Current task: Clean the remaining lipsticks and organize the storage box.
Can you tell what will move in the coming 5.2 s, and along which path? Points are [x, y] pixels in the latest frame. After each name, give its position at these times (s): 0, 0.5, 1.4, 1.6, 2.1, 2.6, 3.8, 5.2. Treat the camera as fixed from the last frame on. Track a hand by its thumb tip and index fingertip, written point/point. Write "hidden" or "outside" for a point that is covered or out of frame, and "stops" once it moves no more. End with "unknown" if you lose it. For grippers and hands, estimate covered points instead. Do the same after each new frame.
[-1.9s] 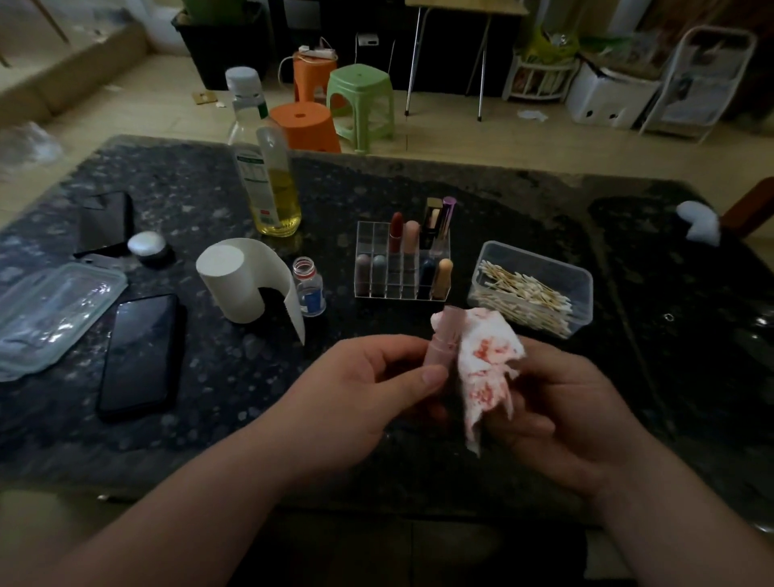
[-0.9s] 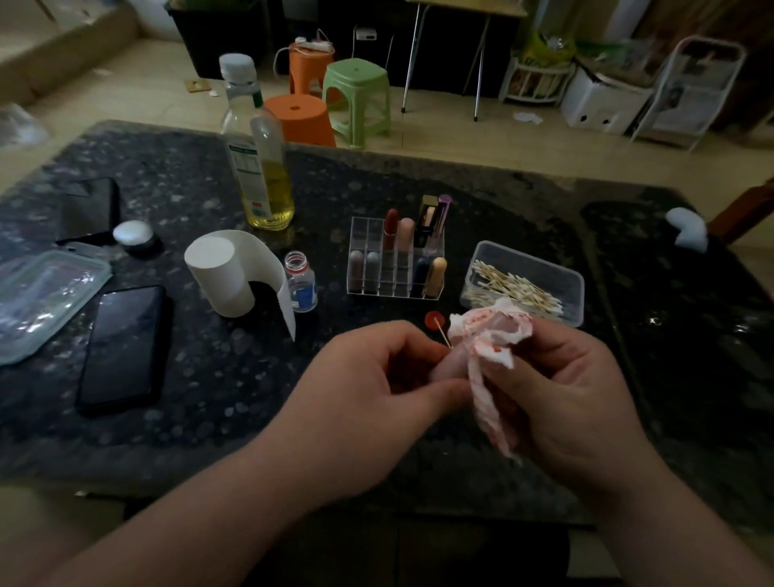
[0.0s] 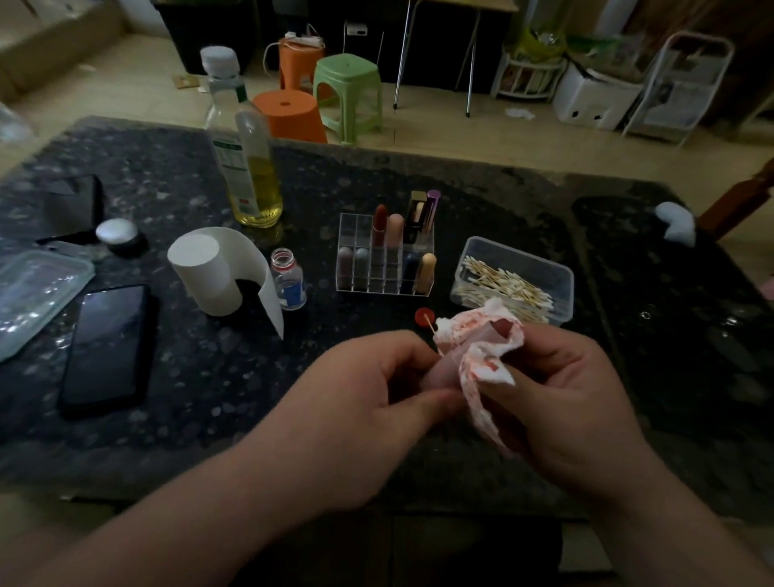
pink lipstick tube: [463, 355] [482, 342] [489, 355] [488, 357] [494, 361] [509, 370] [490, 339] [483, 359]
red-stained tissue: [483, 361] [477, 362] [507, 371] [503, 370] [510, 365] [517, 379] [523, 347] [443, 335]
left hand: [466, 398]/[459, 388] [472, 390]/[472, 380] [472, 382]/[490, 406] [474, 400]/[482, 396] [475, 404]/[477, 390] [492, 390]/[517, 402] [489, 368]/[507, 409] [506, 421]/[501, 381]
right hand: [462, 376]/[448, 337] [459, 371]/[451, 333] [507, 372]/[470, 342] [490, 360]/[477, 340] [524, 375]/[490, 338] [495, 394]/[495, 350] [537, 330]/[483, 348] [498, 349]/[441, 338]

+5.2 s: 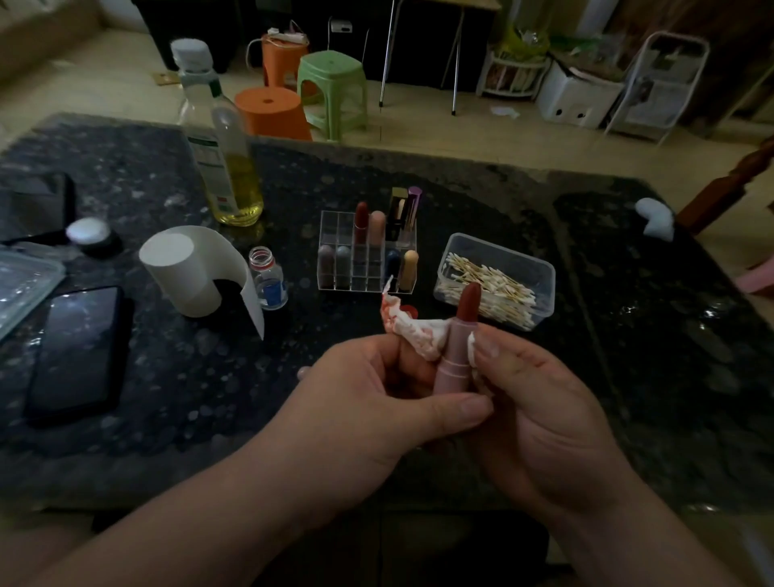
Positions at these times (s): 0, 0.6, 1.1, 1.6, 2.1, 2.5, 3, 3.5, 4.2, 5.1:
pink lipstick tube: [457, 355] [456, 350] [452, 346] [431, 359] [431, 364] [442, 354] [419, 346] [407, 356] [419, 341] [323, 261]
red-stained tissue: [417, 332] [421, 325] [406, 326] [394, 336] [396, 331] [406, 326] [457, 382] [434, 390] [438, 392] [430, 349]
left hand: [478, 417]/[475, 377] [468, 386]/[470, 373] [452, 378]/[460, 391] [460, 404]/[434, 374] [461, 408]/[456, 361] [449, 365]/[455, 397] [417, 318]/[429, 390] [402, 317]/[404, 403] [409, 338]/[425, 359] [305, 260]/[333, 294]
right hand: [472, 345]/[416, 335] [470, 324]/[443, 371] [462, 319]/[422, 360] [440, 335]/[407, 335] [441, 331]/[411, 339] [454, 318]/[426, 348] [446, 345]/[440, 330] [437, 349]/[444, 313] [468, 339]/[452, 325] [456, 331]/[447, 332]

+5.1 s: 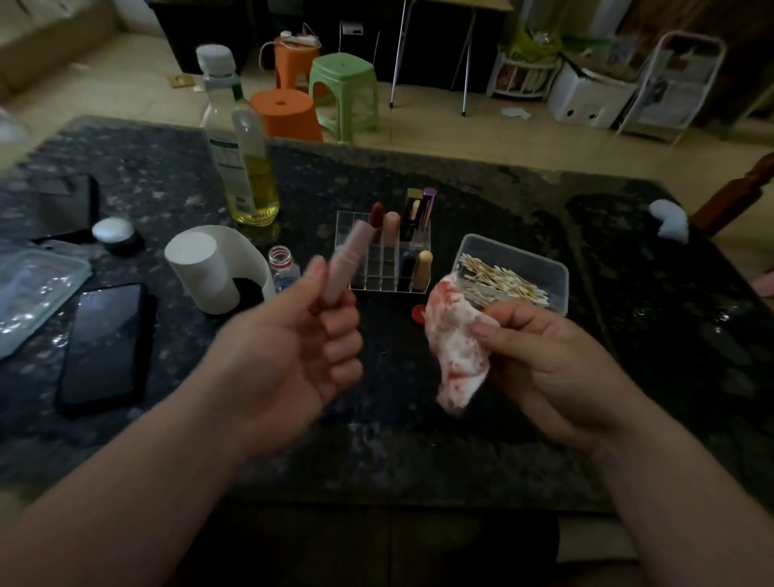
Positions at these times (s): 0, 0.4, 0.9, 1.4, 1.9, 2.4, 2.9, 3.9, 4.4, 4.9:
pink lipstick tube: [346, 260] [316, 262] [296, 276] [307, 304] [354, 311] [371, 343] [378, 307] [388, 272] stops
pink lipstick cap: [320, 371] [320, 371] [320, 371] [323, 358] [394, 298] [397, 335] [400, 281] [390, 255] stops
red-stained tissue: [456, 344] [364, 392] [333, 400] [361, 392] [361, 392] [361, 392] [361, 392] [387, 387] [388, 393] [387, 355]
left hand: [329, 259]/[356, 291] [310, 279]/[320, 279] [273, 291]/[285, 304] [281, 310]/[287, 319] [326, 308]/[330, 310] [365, 344]/[368, 341] [380, 328]/[371, 295] [370, 360]/[355, 333] [387, 348]/[382, 340] [352, 340]/[373, 342]
right hand: [473, 329]/[465, 331] [403, 383]/[397, 378] [353, 368]/[359, 337] [314, 359]/[313, 357] [401, 299]/[387, 297] [393, 327]/[394, 335] [388, 276]/[394, 260] [404, 330]/[411, 318] [394, 384]/[392, 378] [423, 341]/[401, 326]

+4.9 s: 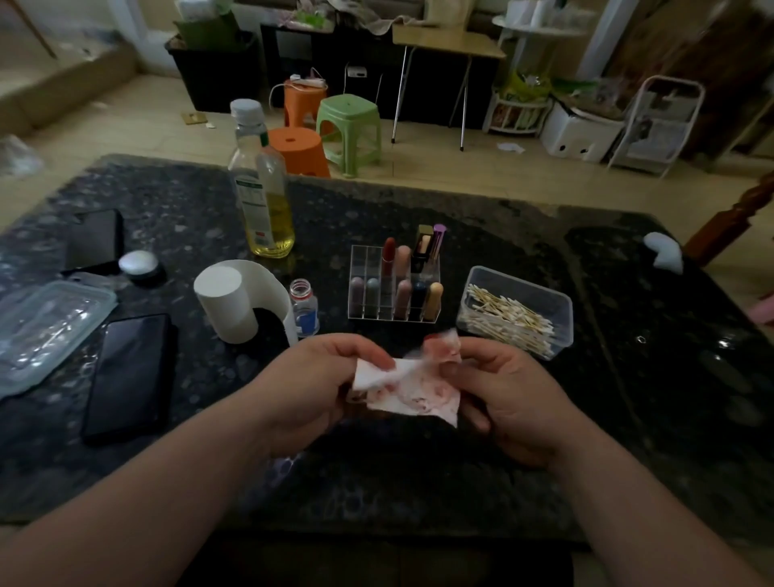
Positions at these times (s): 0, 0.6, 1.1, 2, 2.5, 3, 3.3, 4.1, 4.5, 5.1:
red-stained tissue: [411, 385] [408, 418] [412, 378] [447, 300] stops
white toilet paper roll: [226, 304] [226, 304] [226, 304] [226, 304] [226, 304] [226, 304] [226, 304] [237, 330] [274, 405] [211, 318]
clean white tissue sheet: hidden hidden hidden hidden hidden hidden hidden [299, 353] [362, 421] [390, 378]
left hand: [374, 370]/[396, 372] [407, 396]/[421, 354] [384, 361]/[405, 366] [405, 361]/[394, 351] [401, 378]/[395, 374] [344, 339]/[338, 344] [212, 313]/[181, 285] [269, 326]/[232, 298] [300, 328]/[308, 355] [239, 310]/[195, 283]
right hand: [441, 371]/[420, 357] [409, 410]/[404, 394] [449, 354]/[421, 368] [433, 339]/[437, 325] [467, 312]/[476, 323] [451, 297]/[455, 297] [256, 330]/[304, 326] [327, 339]/[326, 352] [371, 354]/[364, 382] [411, 344]/[399, 354]

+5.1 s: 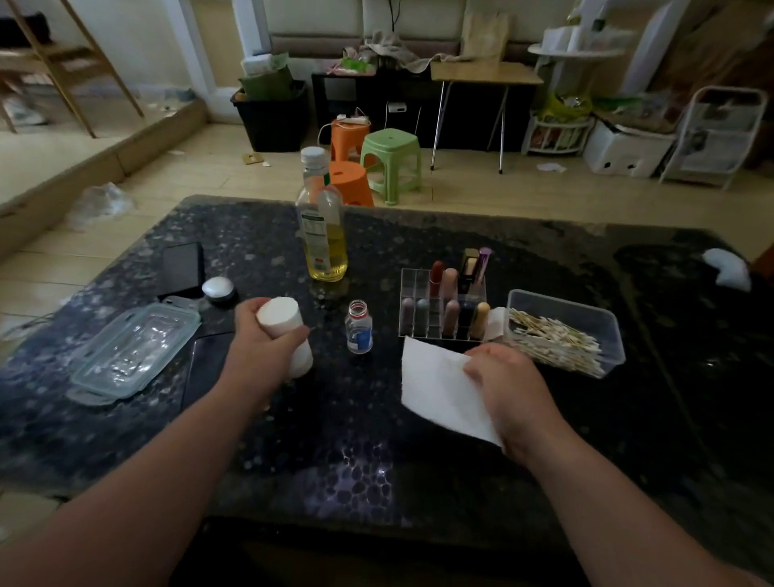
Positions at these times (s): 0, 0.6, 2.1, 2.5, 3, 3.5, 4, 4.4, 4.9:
clean white tissue sheet: [445, 391] [429, 399] [475, 372] [439, 382] [419, 407] [429, 403] [438, 371] [431, 397] [391, 408]
grey-blue lipstick tube: [421, 317] [421, 317] [435, 288] [432, 361] [435, 354] [437, 357] [442, 311] [462, 336] [449, 366]
grey-blue lipstick cap: [422, 305] [422, 305] [430, 279] [449, 370] [452, 362] [455, 355] [497, 337] [483, 345] [470, 376]
left hand: [308, 327]/[273, 304] [314, 311]/[266, 279] [441, 284]/[435, 279] [425, 339]/[428, 352] [456, 351]/[440, 365] [448, 359]/[446, 361] [435, 312]/[441, 337] [442, 335]/[457, 364] [382, 377]/[390, 366]
right hand: [464, 359]/[453, 368] [444, 369]/[442, 370] [485, 345]/[483, 346] [451, 357]/[435, 346] [422, 379]/[431, 373] [454, 334]/[452, 354] [486, 342]/[479, 322] [444, 354]/[437, 343] [440, 374]/[447, 372]

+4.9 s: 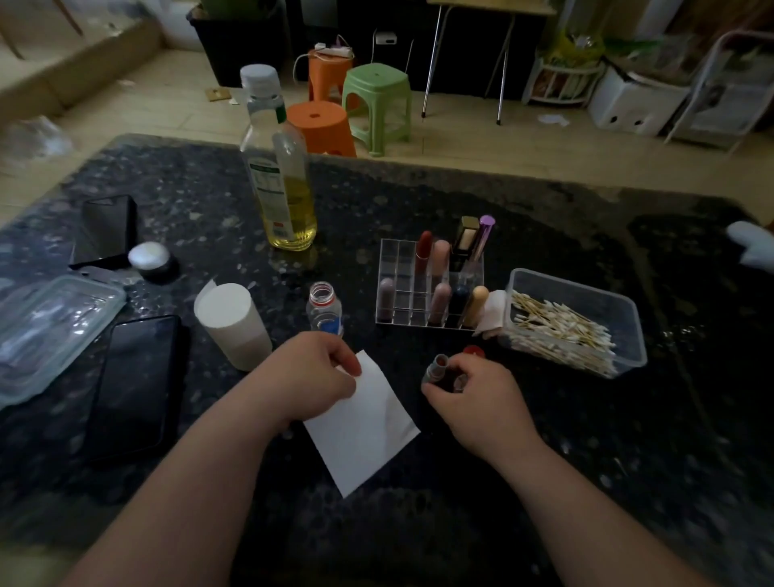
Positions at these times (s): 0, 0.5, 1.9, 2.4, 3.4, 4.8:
clean white tissue sheet: [360, 424] [357, 442] [477, 504] [623, 390] [537, 524] [493, 512]
grey-blue lipstick cap: [461, 382] [475, 386] [442, 355] [460, 389] [445, 426] hidden
left hand: [350, 383]/[361, 370] [361, 400]/[367, 405] [480, 354]/[468, 352] [489, 415]/[484, 390] [458, 383]/[501, 419] [475, 415]/[457, 469]
right hand: [424, 379]/[432, 378] [429, 395]/[449, 362] [451, 441]/[429, 398] [571, 374]/[584, 373] [513, 457]/[493, 415] [471, 498]/[447, 373]

